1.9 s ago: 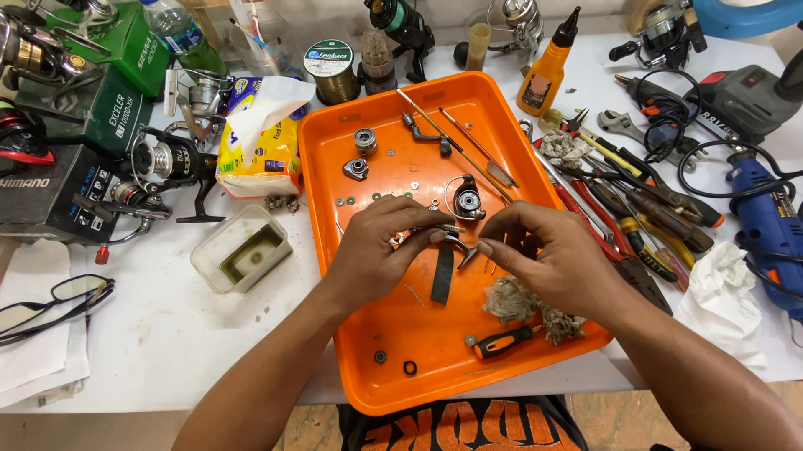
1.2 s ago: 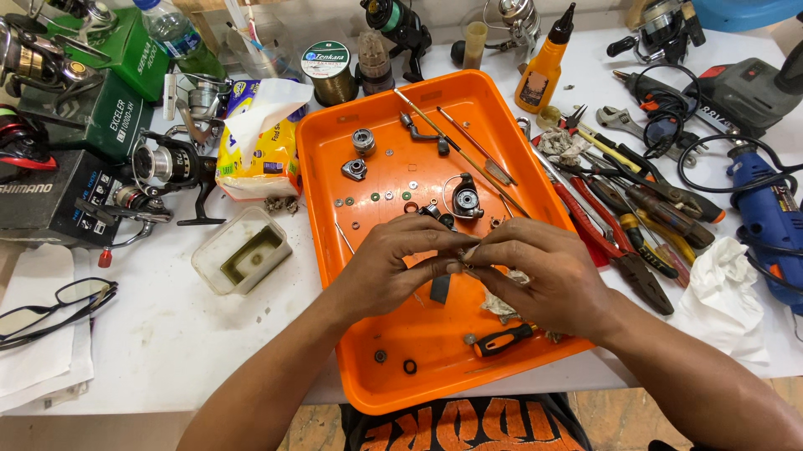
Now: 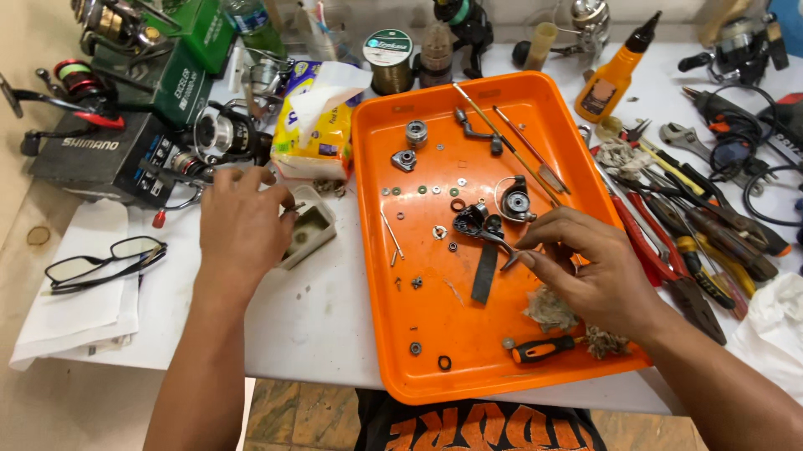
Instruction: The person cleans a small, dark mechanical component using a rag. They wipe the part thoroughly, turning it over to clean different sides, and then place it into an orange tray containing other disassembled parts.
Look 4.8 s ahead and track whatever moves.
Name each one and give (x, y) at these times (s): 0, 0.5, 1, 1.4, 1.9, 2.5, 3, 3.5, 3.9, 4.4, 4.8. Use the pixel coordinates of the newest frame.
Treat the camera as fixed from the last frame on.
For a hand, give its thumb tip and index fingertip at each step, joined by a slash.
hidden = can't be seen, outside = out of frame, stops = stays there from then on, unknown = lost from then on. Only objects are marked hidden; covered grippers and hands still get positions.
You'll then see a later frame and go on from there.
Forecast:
small dark metal gear shaft: (292, 209) (287, 210) (281, 211) (277, 211) (279, 206) (509, 228) hidden hidden hidden hidden hidden
crumpled dirty grey rag: (551, 308) (551, 308) (551, 308) (551, 308) (550, 289) (519, 285) (511, 287) (522, 270) (515, 281) (515, 292) (500, 273)
left hand: (288, 218)/(284, 210) (290, 216)/(290, 211) (295, 214)/(291, 217) (280, 216)/(268, 209) (274, 208)/(269, 205) (500, 247)/(505, 241) (508, 261)/(516, 251) (513, 265)/(523, 245) (510, 263)/(517, 266) (519, 266)/(513, 284) (501, 243)/(488, 278)
right hand: (523, 248)/(518, 246) (521, 252)/(513, 247) (525, 252)/(517, 247) (560, 288)/(562, 270) (559, 300)/(568, 290) (518, 261)/(504, 244) (521, 272)/(518, 244) (536, 264)/(529, 250) (518, 283)/(519, 264) (520, 280)/(516, 276) (515, 275)/(510, 270)

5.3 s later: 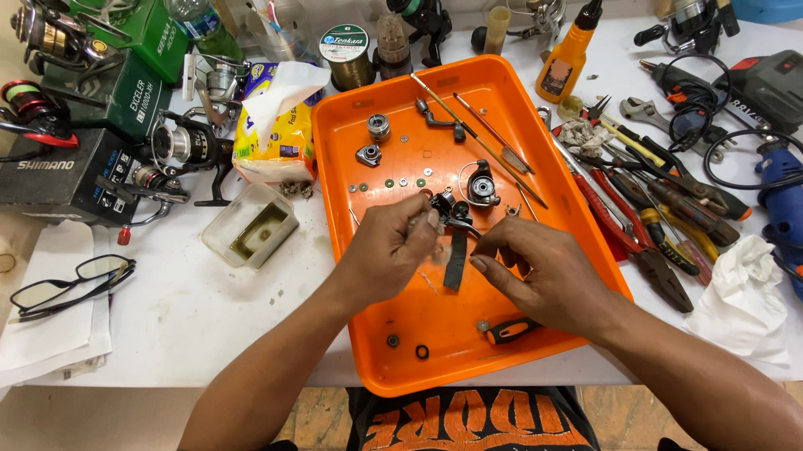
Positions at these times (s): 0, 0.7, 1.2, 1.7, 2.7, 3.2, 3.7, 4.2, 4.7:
crumpled dirty grey rag: (438, 248) (464, 271) (460, 252) (470, 264) (470, 249) (468, 259) (467, 258) (466, 248) (476, 258)
left hand: (436, 216)/(434, 236) (469, 239)/(457, 264) (477, 247)/(480, 254) (472, 247)/(477, 244) (484, 261)/(485, 228) (474, 251)/(477, 229) (475, 254)/(479, 231) (473, 261)/(473, 215) (479, 252)/(483, 247)
right hand: (476, 257)/(476, 251) (479, 257)/(475, 251) (481, 260)/(478, 248) (493, 241)/(487, 230) (499, 243)/(500, 233) (497, 241)/(496, 225) (489, 239)/(484, 229) (500, 234)/(487, 227) (495, 234)/(486, 238)

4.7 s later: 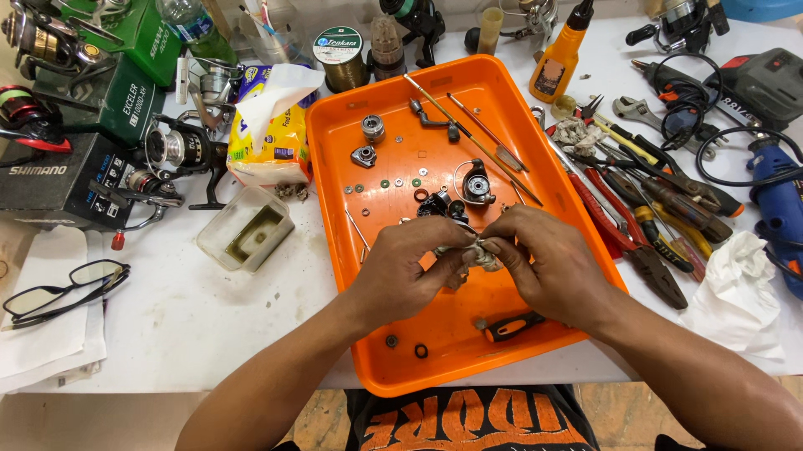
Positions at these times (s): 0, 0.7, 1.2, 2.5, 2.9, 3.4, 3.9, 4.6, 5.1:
small dark metal gear shaft: hidden (495, 232) (489, 235) (480, 236) (481, 240) (480, 244) (484, 248) (492, 239) (487, 246)
crumpled dirty grey rag: (472, 258) (463, 239) (466, 236) (464, 257) (467, 261) (470, 264) (481, 265) (469, 265) (465, 274)
left hand: (475, 252)/(479, 246) (463, 244)/(462, 212) (451, 236)/(467, 229) (462, 241)/(467, 229) (463, 245)/(467, 248) (464, 244)/(467, 253) (471, 253)/(478, 244) (467, 249)/(479, 236) (464, 250)/(466, 240)
right hand: (491, 233)/(482, 238) (512, 220)/(498, 242) (503, 231)/(499, 225) (489, 241)/(490, 234) (491, 238)/(488, 230) (488, 237)/(484, 238) (494, 232)/(496, 250) (500, 240)/(494, 232) (487, 246)/(480, 240)

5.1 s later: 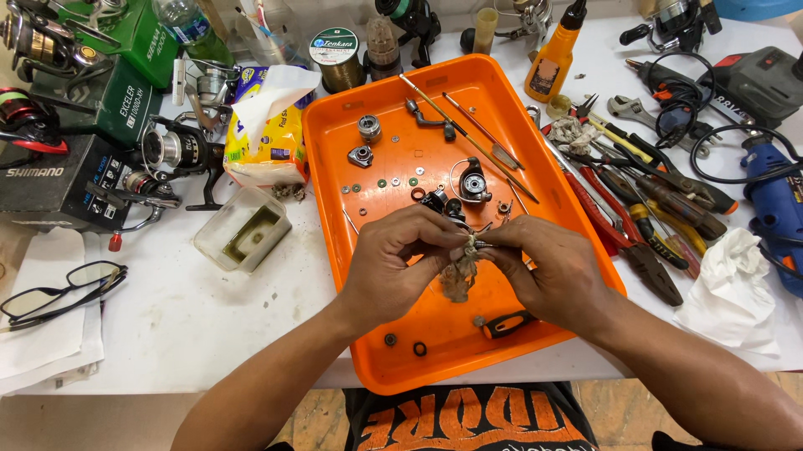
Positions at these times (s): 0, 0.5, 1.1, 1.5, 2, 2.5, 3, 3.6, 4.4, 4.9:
small dark metal gear shaft: (482, 244) (480, 248) (482, 243) (500, 245) (494, 254) (486, 261) (493, 257) (490, 256) (485, 259) (484, 262)
crumpled dirty grey rag: (459, 272) (460, 272) (463, 268) (452, 246) (500, 291) stops
left hand: (459, 248)/(461, 238) (457, 249)/(465, 247) (460, 246)/(467, 245) (447, 226)/(451, 210) (480, 267)/(486, 249) (476, 262)/(485, 255) (474, 259)/(482, 250) (472, 253)/(478, 248) (474, 262)/(478, 248) (478, 263)/(486, 254)
right hand: (481, 244)/(475, 238) (485, 241)/(489, 267) (490, 227)/(494, 273) (516, 222)/(496, 266) (511, 238)/(494, 267) (496, 256)/(483, 261) (494, 258)/(484, 251) (489, 258)/(484, 249) (493, 260)/(487, 251) (482, 272)/(477, 265)

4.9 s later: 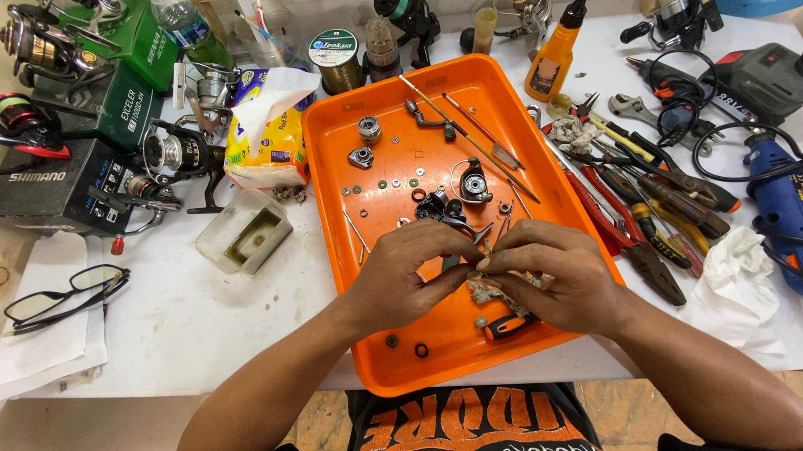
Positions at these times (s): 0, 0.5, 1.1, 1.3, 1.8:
right hand: (481, 273)/(476, 266) (482, 274)/(474, 268) (498, 260)/(491, 250) (491, 260)/(484, 250) (494, 253)/(487, 244)

